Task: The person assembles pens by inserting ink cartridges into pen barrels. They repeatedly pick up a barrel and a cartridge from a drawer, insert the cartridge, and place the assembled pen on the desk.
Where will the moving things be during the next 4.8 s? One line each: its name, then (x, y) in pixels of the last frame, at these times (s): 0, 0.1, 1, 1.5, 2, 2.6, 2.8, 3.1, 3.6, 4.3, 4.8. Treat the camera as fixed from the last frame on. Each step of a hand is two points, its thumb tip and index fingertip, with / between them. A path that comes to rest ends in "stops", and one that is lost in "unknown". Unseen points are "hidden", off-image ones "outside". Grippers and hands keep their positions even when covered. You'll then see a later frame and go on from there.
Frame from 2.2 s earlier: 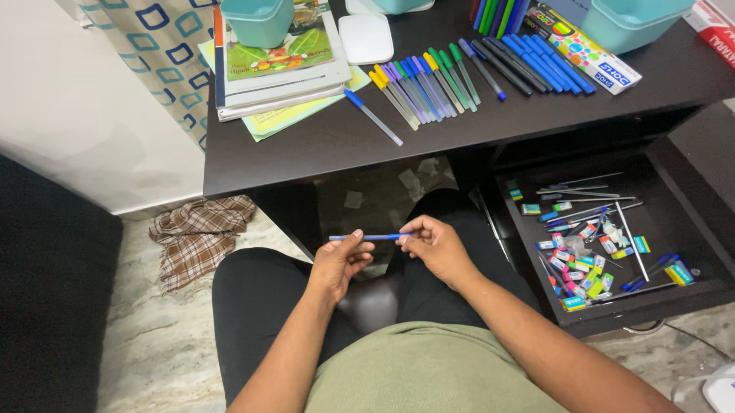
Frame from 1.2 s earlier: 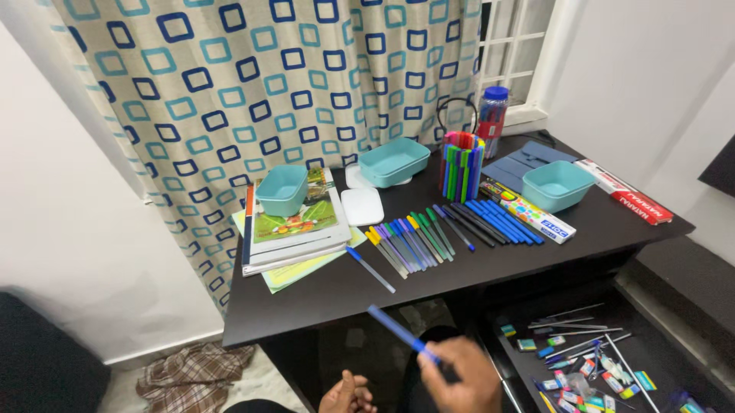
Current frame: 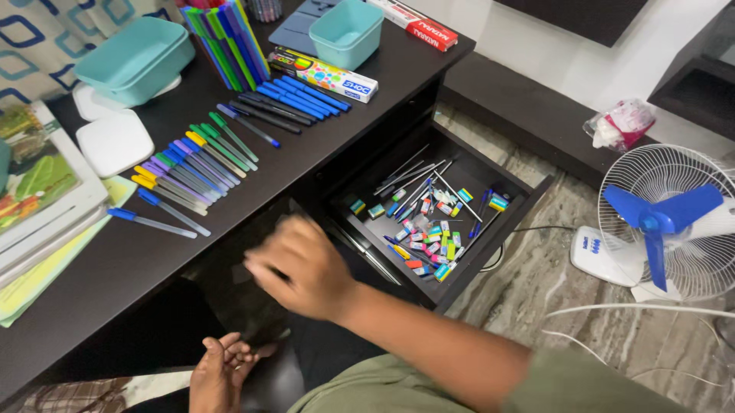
grey pen with blue ends: (480, 217) (480, 217) (463, 206) (452, 200) (299, 347) (259, 329) (262, 326) (270, 319) (260, 317) stops
left hand: (211, 342)/(237, 339) (213, 345)/(236, 341) (199, 346)/(236, 339) (199, 347)/(237, 321) (288, 348)/(297, 330) (268, 355)/(272, 336) (269, 353)/(271, 336) (271, 350)/(275, 334) (259, 351)/(264, 336) (255, 351)/(256, 337) (255, 348)/(254, 336)
right hand: (254, 267)/(259, 258) (320, 275)/(325, 266) (467, 204)/(464, 193) (448, 209)/(462, 187) (317, 325)/(305, 322) (480, 213)/(482, 209) (473, 207)/(475, 203) (460, 213)/(464, 202) (455, 202)/(462, 193) (392, 208)/(396, 194) (276, 301)/(271, 290)

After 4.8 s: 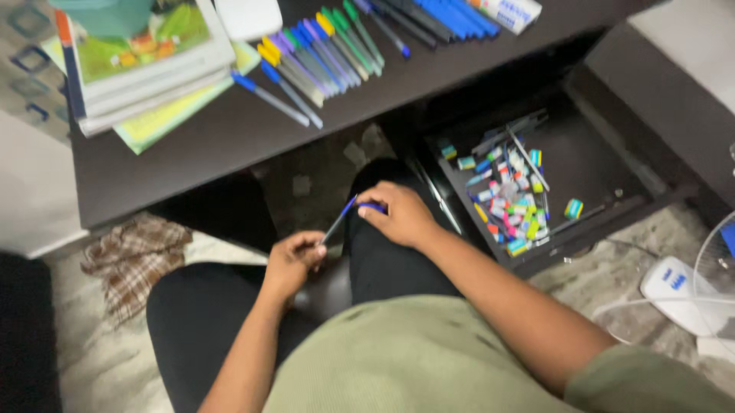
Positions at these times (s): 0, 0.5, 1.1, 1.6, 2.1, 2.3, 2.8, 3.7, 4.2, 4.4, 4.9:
grey pen with blue ends: (335, 226) (340, 229) (340, 232) (342, 230) (344, 233) (339, 226) (348, 242) (400, 12) (381, 40) stops
blue pen cap: (372, 208) (375, 200) (371, 209) (373, 207) (370, 214) (377, 202) (370, 229) outside (372, 3) (365, 12) (365, 12)
left hand: (325, 250)/(326, 240) (326, 252)/(328, 241) (325, 253)/(327, 243) (324, 254)/(327, 243) (324, 253)/(327, 243) (319, 250)/(321, 240) (324, 261)/(326, 251) (269, 112)/(224, 69) (295, 106)/(251, 54) (298, 105)/(251, 66) (290, 106)/(253, 68)
right hand: (363, 213)/(359, 202) (364, 209)/(360, 199) (362, 217)/(355, 207) (366, 215)/(359, 205) (361, 220)/(354, 213) (366, 215)/(359, 206) (363, 238)/(357, 228) (377, 23)/(400, 8) (385, 60)/(392, 60) (426, 168)/(430, 162) (517, 158)/(513, 149)

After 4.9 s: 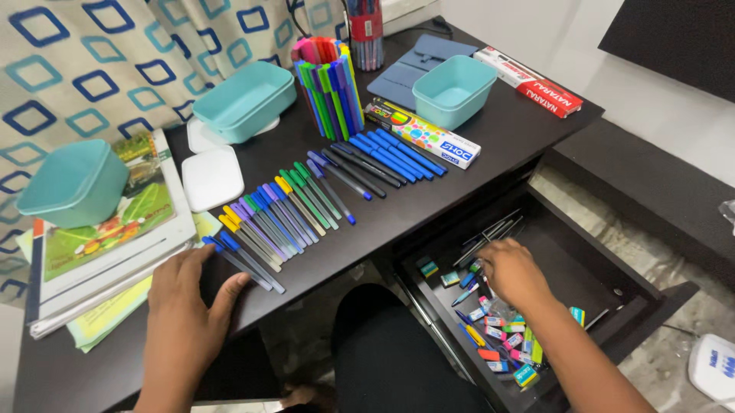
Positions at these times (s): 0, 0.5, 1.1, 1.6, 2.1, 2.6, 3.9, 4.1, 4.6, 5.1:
grey pen with blue ends: hidden hidden hidden (504, 251) (472, 256) (487, 261) (303, 385) (296, 389) (297, 395) (305, 407)
left hand: (243, 277)/(205, 248) (234, 276)/(205, 254) (232, 277)/(209, 257) (230, 277)/(209, 258) (231, 279)/(209, 260) (217, 376)/(210, 365) (233, 406)/(242, 399) (237, 405)/(246, 399) (243, 409)/(250, 409) (269, 407)/outside
right hand: (485, 265)/(480, 255) (499, 274)/(491, 256) (498, 276)/(484, 261) (495, 254)/(488, 245) (451, 264)/(473, 252) (457, 264)/(472, 251) (294, 412)/(293, 398) outside/(288, 401) outside/(287, 408) outside

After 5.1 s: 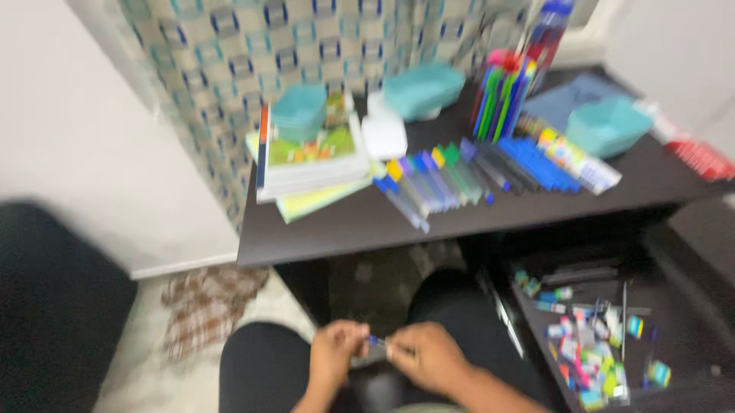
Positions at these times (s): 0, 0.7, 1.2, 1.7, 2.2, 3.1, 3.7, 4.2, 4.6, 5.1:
grey pen with blue ends: (388, 345) (483, 170) (486, 180) stops
grey pen with blue ends: (650, 354) (650, 354) (650, 354) (650, 354) (650, 354) (666, 330) (649, 331) (646, 318) (421, 315) (417, 329)
blue pen cap: hidden hidden hidden hidden (604, 273) hidden hidden hidden (400, 318) (395, 327)
left hand: (364, 331)/(362, 340) (353, 319)/(354, 317) (352, 329)/(360, 328) (315, 314)/(350, 314) (346, 316)/(382, 317) (354, 316)/(389, 319) (348, 315)/(381, 320) (356, 321)/(389, 323) (402, 358)/(419, 357) (410, 361)/(418, 360)
right hand: (391, 359)/(393, 354) (487, 177)/(496, 176) (510, 242)/(515, 226) (582, 287)/(586, 284) (593, 276)/(615, 268) (660, 326)/(672, 331) (633, 324)/(648, 314) (620, 306)/(621, 306) (405, 310)/(398, 310) (401, 316)/(394, 316)

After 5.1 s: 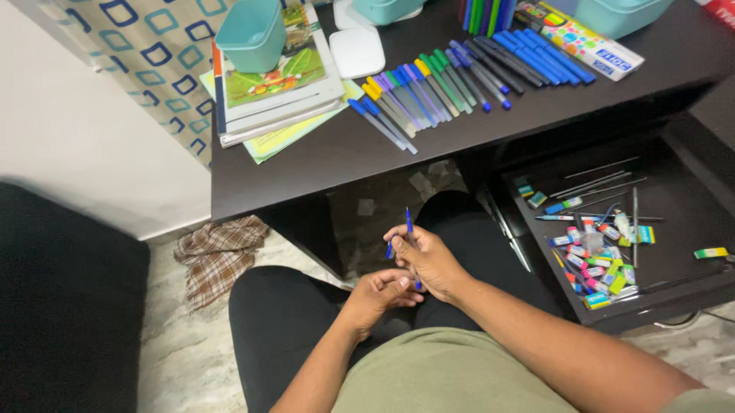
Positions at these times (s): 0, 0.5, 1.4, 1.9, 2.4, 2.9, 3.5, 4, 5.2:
grey pen with blue ends: (413, 249) (413, 244) (397, 246) (398, 247) (416, 260) (398, 262) (387, 268) (499, 79) (507, 67)
blue pen cap: (389, 249) (391, 245) (438, 214) (440, 217) (428, 226) (392, 244) (382, 259) (485, 48) hidden
left hand: (408, 280)/(417, 278) (404, 281)/(412, 276) (379, 272)/(378, 263) (379, 274)/(377, 265) (408, 309)/(403, 276) (402, 265)/(394, 244) (382, 264)/(382, 239) (375, 255)/(361, 232) (395, 285)/(359, 237)
right hand: (395, 238)/(389, 239) (397, 235)/(390, 235) (426, 216)/(423, 214) (430, 221)/(425, 223) (415, 233)/(416, 235) (395, 259)/(385, 239) (397, 278)/(396, 265) (491, 117)/(505, 117) (498, 94)/(504, 77)

